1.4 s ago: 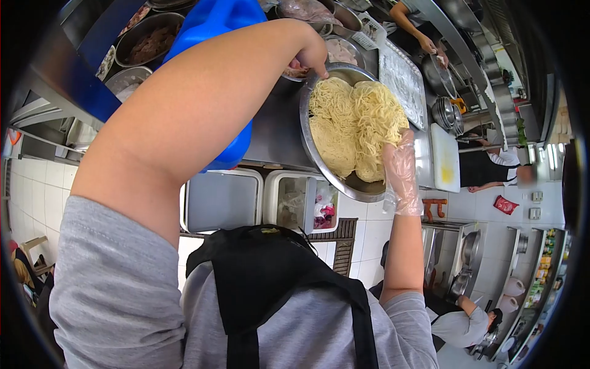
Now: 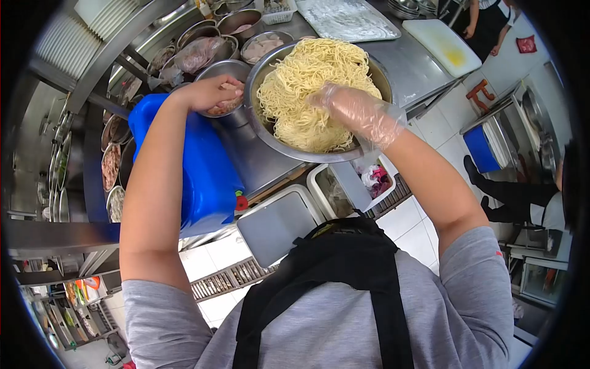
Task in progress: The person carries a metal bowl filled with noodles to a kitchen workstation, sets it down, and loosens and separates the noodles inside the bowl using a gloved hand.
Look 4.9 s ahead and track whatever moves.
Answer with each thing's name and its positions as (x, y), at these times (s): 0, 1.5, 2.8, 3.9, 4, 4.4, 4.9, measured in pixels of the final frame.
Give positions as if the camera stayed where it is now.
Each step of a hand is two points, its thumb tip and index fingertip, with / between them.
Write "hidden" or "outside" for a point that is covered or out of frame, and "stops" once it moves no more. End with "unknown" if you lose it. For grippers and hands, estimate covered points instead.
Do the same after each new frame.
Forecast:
pile of yellow noodles: (316, 95) (309, 96) (315, 99) (301, 105) stops
right hand: (330, 107)/(317, 97) (336, 89)/(328, 72) (327, 42)/(321, 38) (330, 93)/(324, 57) (323, 107)/(323, 60) (318, 96)/(317, 59) (279, 96)/(284, 46)

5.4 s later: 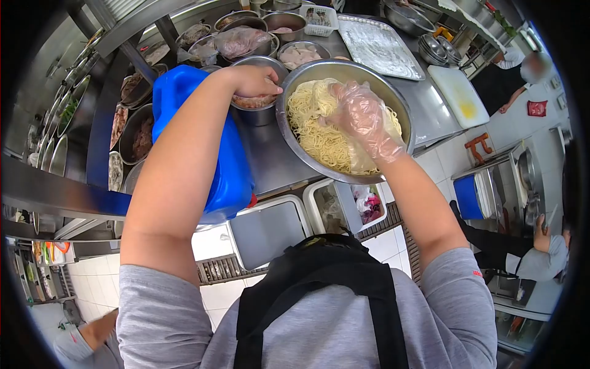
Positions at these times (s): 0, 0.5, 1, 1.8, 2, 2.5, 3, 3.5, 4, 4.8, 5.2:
right hand: (328, 119)/(335, 83) (319, 110)/(325, 85) (323, 113)/(333, 72) (339, 128)/(352, 87) (340, 124)/(350, 91) (350, 125)/(355, 82) (369, 124)/(371, 98) (378, 138)/(386, 108) (369, 131)/(366, 101) (366, 88)/(362, 71) (365, 90)/(356, 74)

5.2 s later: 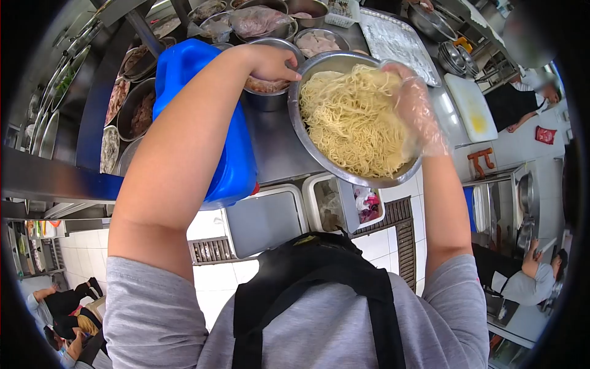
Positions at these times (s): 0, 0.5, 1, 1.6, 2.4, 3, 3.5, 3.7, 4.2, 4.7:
right hand: (387, 91)/(380, 73) (367, 90)/(375, 69) (364, 96)/(365, 76) (370, 112)/(372, 88) (372, 116)/(379, 79) (368, 112)/(375, 76) (372, 99)/(379, 88) (377, 97)/(377, 72) (375, 94)/(362, 79) (374, 93)/(373, 82)

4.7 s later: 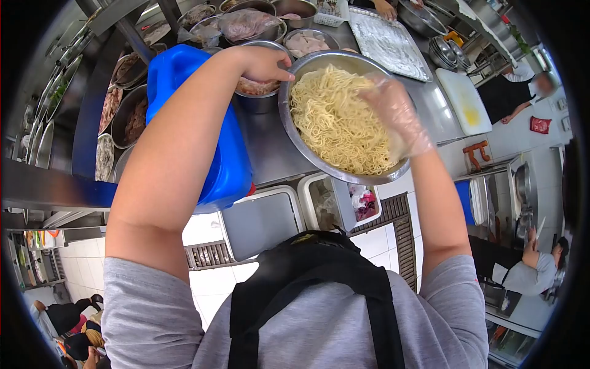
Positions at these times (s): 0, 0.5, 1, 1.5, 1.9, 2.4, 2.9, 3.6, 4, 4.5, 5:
right hand: (363, 91)/(362, 80) (358, 99)/(355, 83) (342, 105)/(337, 83) (364, 115)/(365, 94) (363, 124)/(358, 102) (362, 110)/(358, 90) (380, 89)/(378, 76) (348, 100)/(336, 85) (369, 98)/(363, 84) (389, 85)/(389, 75) (387, 86)/(392, 70)

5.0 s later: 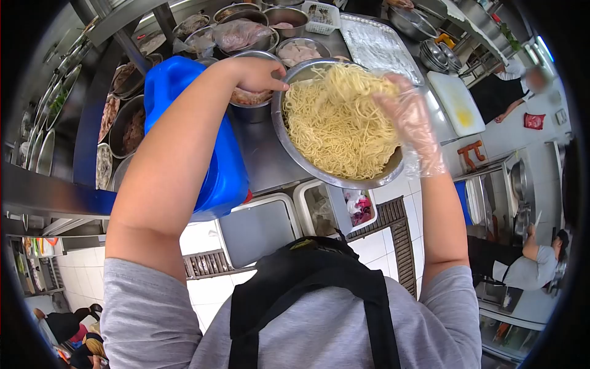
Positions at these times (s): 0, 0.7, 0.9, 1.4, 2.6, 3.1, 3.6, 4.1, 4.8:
right hand: (376, 92)/(380, 76) (351, 96)/(342, 80) (353, 89)/(361, 70) (358, 107)/(350, 83) (359, 113)/(358, 91) (371, 91)/(366, 82) (357, 103)/(364, 85) (352, 112)/(346, 107) (389, 132)/(386, 97)

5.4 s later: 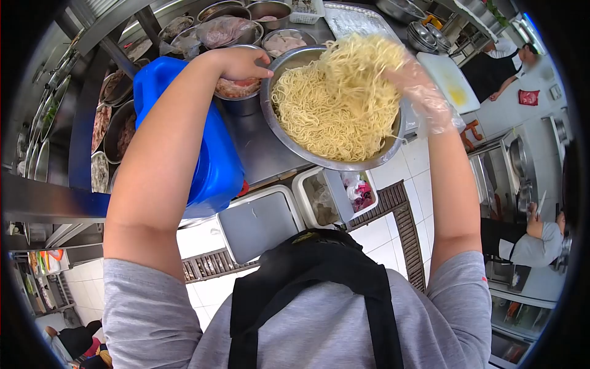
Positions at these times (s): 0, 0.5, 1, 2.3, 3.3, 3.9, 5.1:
large metal bowl: (333, 107) (331, 107) (331, 108) (339, 141) (316, 152) (314, 153) (319, 149)
pile of yellow noodles: (339, 101) (329, 108) (331, 107) (344, 142) (319, 152) (314, 149) (318, 142)
left hand: (270, 74)/(265, 62) (271, 73)/(265, 61) (274, 75)/(268, 65) (315, 193)/(304, 184) (302, 208)/(303, 200) (303, 209)/(305, 201) (297, 199)/(296, 191)
right hand: (379, 69)/(381, 43) (347, 82)/(342, 63) (393, 105)/(389, 87) (384, 169)/(383, 162) (389, 72)/(375, 62) (329, 105)/(335, 87) (305, 189)/(299, 172)

